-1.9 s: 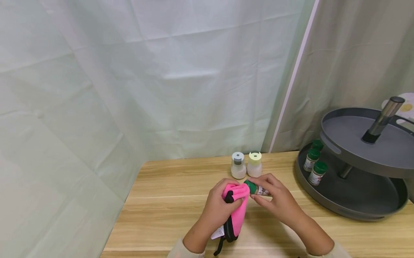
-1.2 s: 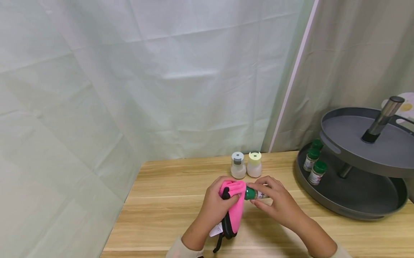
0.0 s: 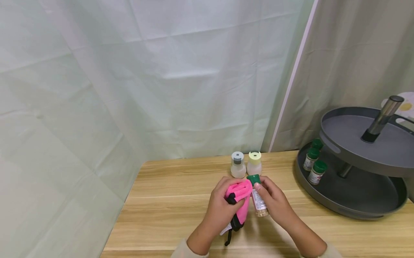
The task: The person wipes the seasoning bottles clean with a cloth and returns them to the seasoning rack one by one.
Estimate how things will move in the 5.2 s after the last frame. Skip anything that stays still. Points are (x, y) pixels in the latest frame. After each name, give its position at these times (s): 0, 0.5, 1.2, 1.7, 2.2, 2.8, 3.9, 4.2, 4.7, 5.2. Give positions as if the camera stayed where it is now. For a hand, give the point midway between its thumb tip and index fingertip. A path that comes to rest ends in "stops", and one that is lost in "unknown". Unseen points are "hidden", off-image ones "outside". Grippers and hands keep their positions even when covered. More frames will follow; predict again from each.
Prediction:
pink cloth pouch with black trim: (240, 203) (248, 210) (246, 209) (238, 200) (245, 208) (247, 212) (244, 208) (250, 214) (244, 207) (239, 203)
green-capped seasoning bottle: (257, 196) (263, 187) (260, 189) (255, 195) (259, 187) (260, 185) (258, 190) (260, 185) (258, 189) (257, 193)
left hand: (239, 190) (250, 202) (247, 197) (234, 184) (246, 197) (247, 200) (243, 195) (251, 204) (244, 194) (237, 187)
right hand: (247, 183) (255, 176) (254, 176) (246, 180) (251, 175) (254, 174) (249, 177) (252, 175) (250, 176) (247, 181)

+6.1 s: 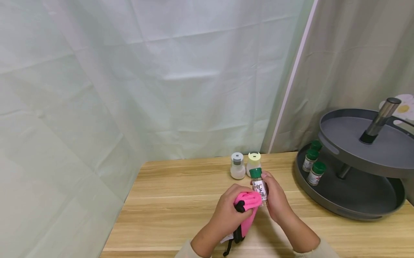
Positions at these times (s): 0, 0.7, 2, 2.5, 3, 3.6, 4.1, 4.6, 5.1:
pink cloth pouch with black trim: (247, 213) (240, 204) (241, 206) (240, 205) (249, 214) (243, 207) (240, 204) (248, 212) (246, 211)
left hand: (248, 201) (237, 188) (240, 192) (238, 190) (249, 203) (242, 192) (237, 189) (249, 202) (248, 202)
right hand: (252, 175) (245, 181) (247, 179) (246, 182) (256, 173) (247, 178) (245, 180) (252, 174) (251, 176)

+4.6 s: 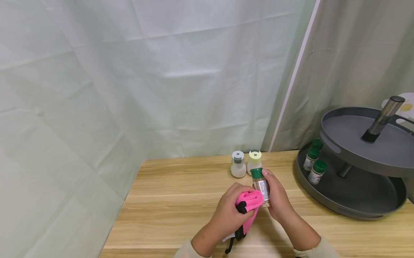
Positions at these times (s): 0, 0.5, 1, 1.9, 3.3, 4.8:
pink cloth pouch with black trim: (248, 211) (247, 210) (238, 200) (251, 213) (242, 203) (246, 206)
green-capped seasoning bottle: (261, 187) (260, 187) (256, 194) (264, 181) (262, 175) (265, 175)
left hand: (250, 201) (248, 201) (235, 185) (251, 202) (230, 181) (234, 184)
right hand: (253, 173) (251, 175) (245, 181) (259, 168) (251, 175) (253, 175)

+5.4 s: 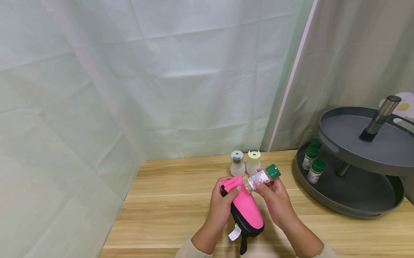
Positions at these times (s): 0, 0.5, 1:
pink cloth pouch with black trim: (244, 205) (239, 206) (231, 207)
green-capped seasoning bottle: (262, 178) (273, 178) (290, 178)
left hand: (231, 183) (227, 185) (217, 188)
right hand: (251, 177) (263, 174) (280, 173)

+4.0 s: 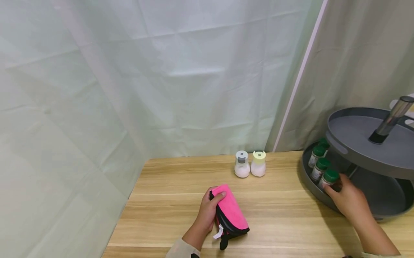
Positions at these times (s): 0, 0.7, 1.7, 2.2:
green-capped seasoning bottle: (328, 180) (321, 172) stops
right hand: (324, 182) (317, 173) (318, 176) (323, 168)

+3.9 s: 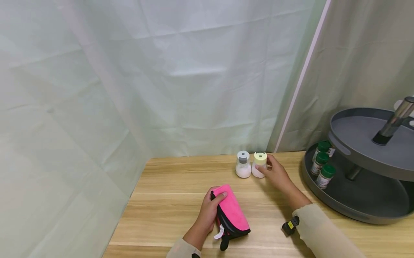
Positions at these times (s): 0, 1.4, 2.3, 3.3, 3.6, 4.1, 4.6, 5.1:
pink cloth pouch with black trim: (231, 211) (230, 203) (232, 206) (233, 209) (237, 210) (233, 206) (230, 204) (238, 198)
yellow-capped seasoning shaker: (259, 165) (256, 185) (257, 193) (260, 187) (259, 189) (257, 195) (258, 191) (260, 192)
left hand: (219, 192) (224, 179) (233, 187) (235, 191) (238, 192) (233, 187) (230, 184) (234, 182)
right hand: (253, 160) (243, 185) (241, 192) (246, 186) (246, 188) (243, 194) (245, 191) (248, 183)

